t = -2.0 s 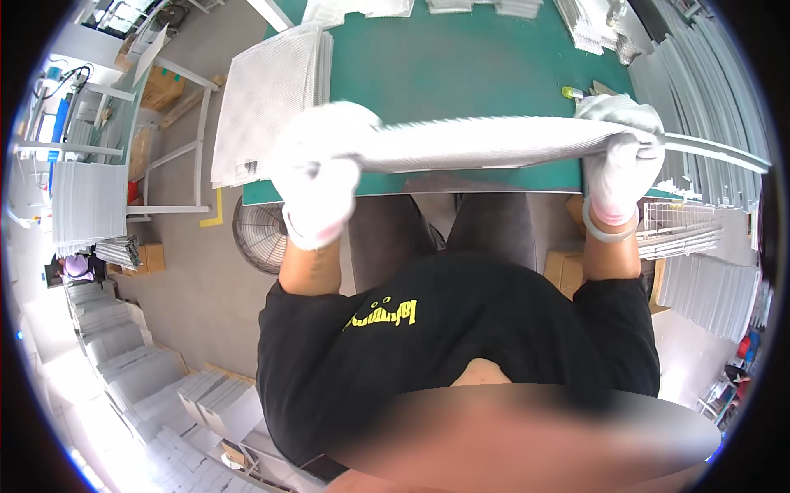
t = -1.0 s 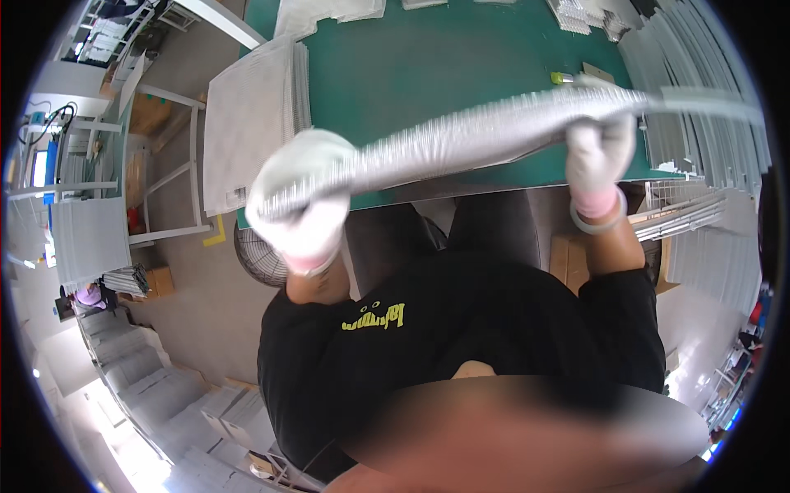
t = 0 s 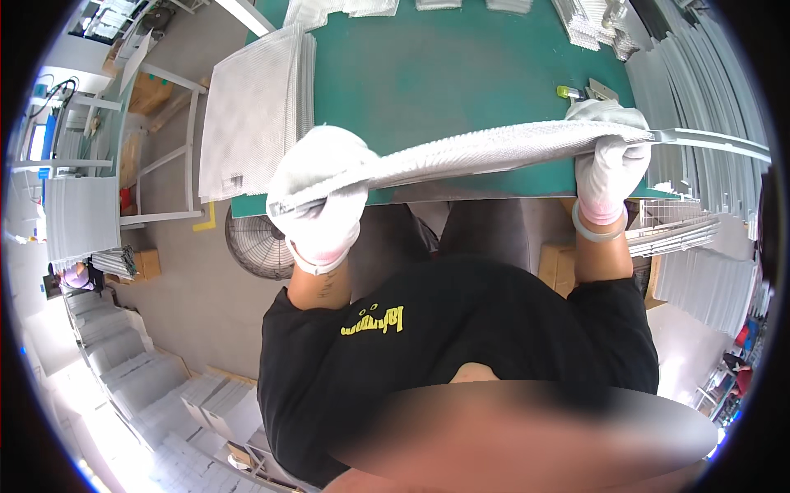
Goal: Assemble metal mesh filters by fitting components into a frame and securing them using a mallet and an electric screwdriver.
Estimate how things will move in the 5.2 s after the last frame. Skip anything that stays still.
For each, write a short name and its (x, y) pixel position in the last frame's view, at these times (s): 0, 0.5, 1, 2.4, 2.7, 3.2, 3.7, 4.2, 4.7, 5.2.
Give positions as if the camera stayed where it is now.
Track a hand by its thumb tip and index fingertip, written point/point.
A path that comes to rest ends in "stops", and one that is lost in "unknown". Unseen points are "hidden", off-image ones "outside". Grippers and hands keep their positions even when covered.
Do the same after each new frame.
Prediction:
framed metal mesh filter: (475, 153) (466, 146) (448, 161) (425, 146) (428, 149) (428, 162) (481, 111) (420, 92) (419, 87) (415, 98)
mallet with yellow-green tip and black handle: (570, 95) (570, 95) (570, 95) (570, 95) (570, 95) (570, 95) (570, 95) (636, 149) (698, 148) (603, 168)
left hand: (358, 165)/(353, 159) (347, 155)/(351, 139) (357, 125)/(339, 108) (315, 99)/(285, 81) (319, 102)/(292, 85) (332, 112)/(302, 98) (416, 46)/(444, 25) (561, 123)/(566, 76) (575, 118)/(558, 83) (582, 142)/(556, 130)
right hand: (606, 136)/(597, 108) (601, 104)/(598, 57) (535, 108)/(473, 79) (510, 92)/(444, 59) (511, 97)/(446, 68) (446, 104)/(416, 67) (563, 164)/(575, 141) (627, 211)/(640, 166) (671, 215)/(692, 167) (598, 131)/(603, 96)

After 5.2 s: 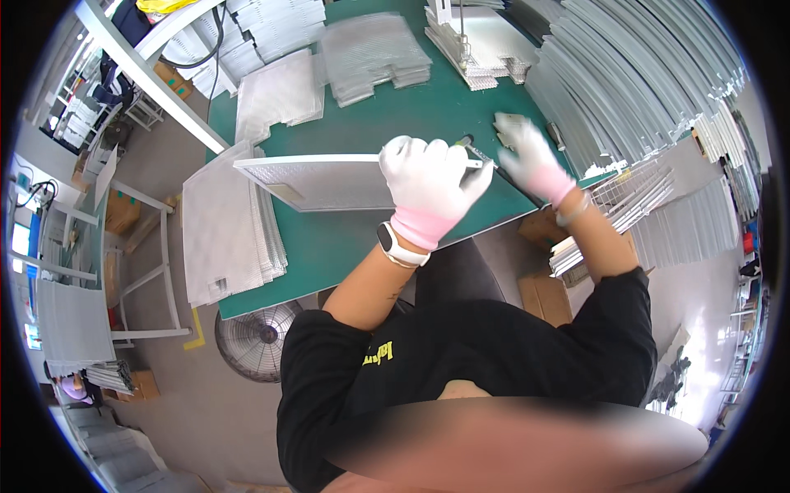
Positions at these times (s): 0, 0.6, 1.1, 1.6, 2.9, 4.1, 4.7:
framed metal mesh filter: (346, 182) (351, 171) (352, 167) (349, 170) (339, 171) (381, 239) (440, 266)
electric screwdriver with gray screw feeder: hidden hidden hidden (458, 44) (426, 64) (463, 40) (433, 48)
left hand: (485, 167)/(460, 168) (485, 146)/(461, 153) (486, 140)/(463, 145) (478, 141)/(459, 145) (472, 151)/(470, 146) (379, 336)/(384, 327) (437, 228)/(431, 212)

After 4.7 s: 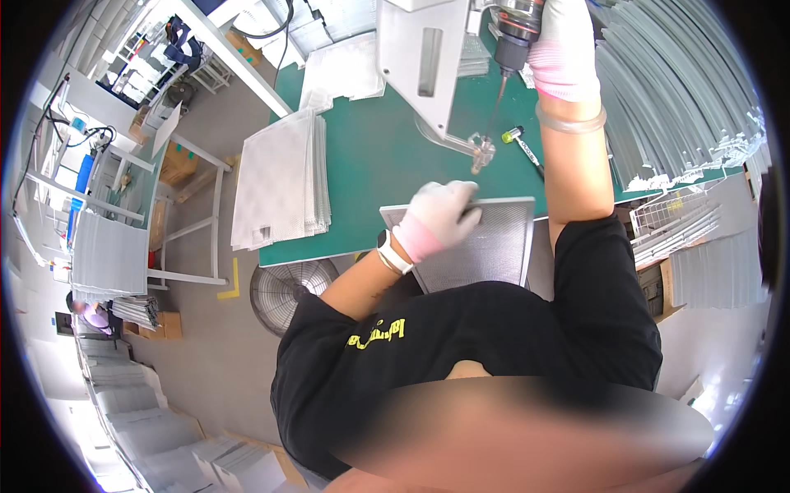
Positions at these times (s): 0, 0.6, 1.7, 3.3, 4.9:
framed metal mesh filter: (472, 246) (481, 246) (518, 266) (546, 221) hidden
electric screwdriver with gray screw feeder: (475, 37) (516, 67) (484, 140) (449, 3) (449, 3)
left hand: (474, 210)/(471, 193) (469, 208)/(468, 192) (505, 254)/(507, 231) (439, 224)/(421, 169) (273, 206)/(247, 203)
right hand: outside outside (532, 112)/(496, 102) (607, 195)/(593, 137) unknown

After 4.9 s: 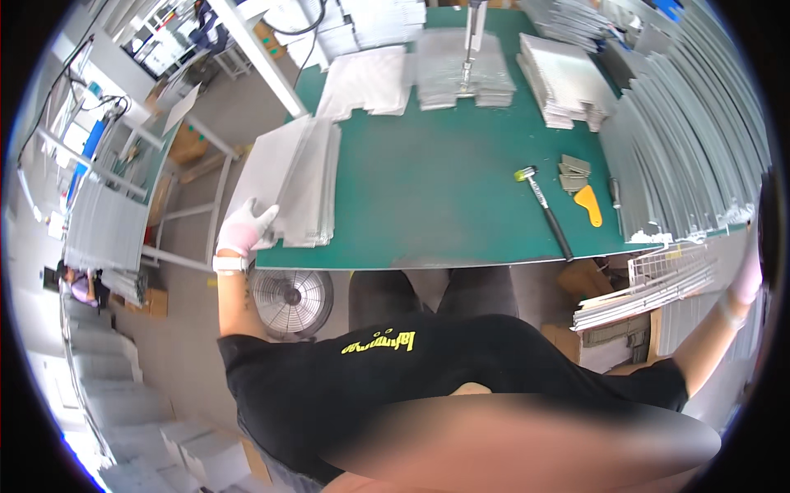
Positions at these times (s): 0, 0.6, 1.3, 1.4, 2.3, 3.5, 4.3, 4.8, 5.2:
notched metal mesh sheet: (281, 179) (278, 185) (396, 178) (426, 199) (433, 200) hidden hidden hidden hidden
notched metal mesh sheet: (365, 80) (365, 80) (365, 80) (365, 80) (362, 78) (431, 189) (430, 193) (438, 192) (438, 192)
left hand: (276, 208)/(249, 200) (289, 240)/(259, 222) (412, 263)/(381, 233) (463, 276)/(439, 252) (323, 58)/(320, 59) (396, 229)/(377, 217) (396, 233)/(378, 222) (408, 116)/(394, 102) (422, 75)/(405, 79)

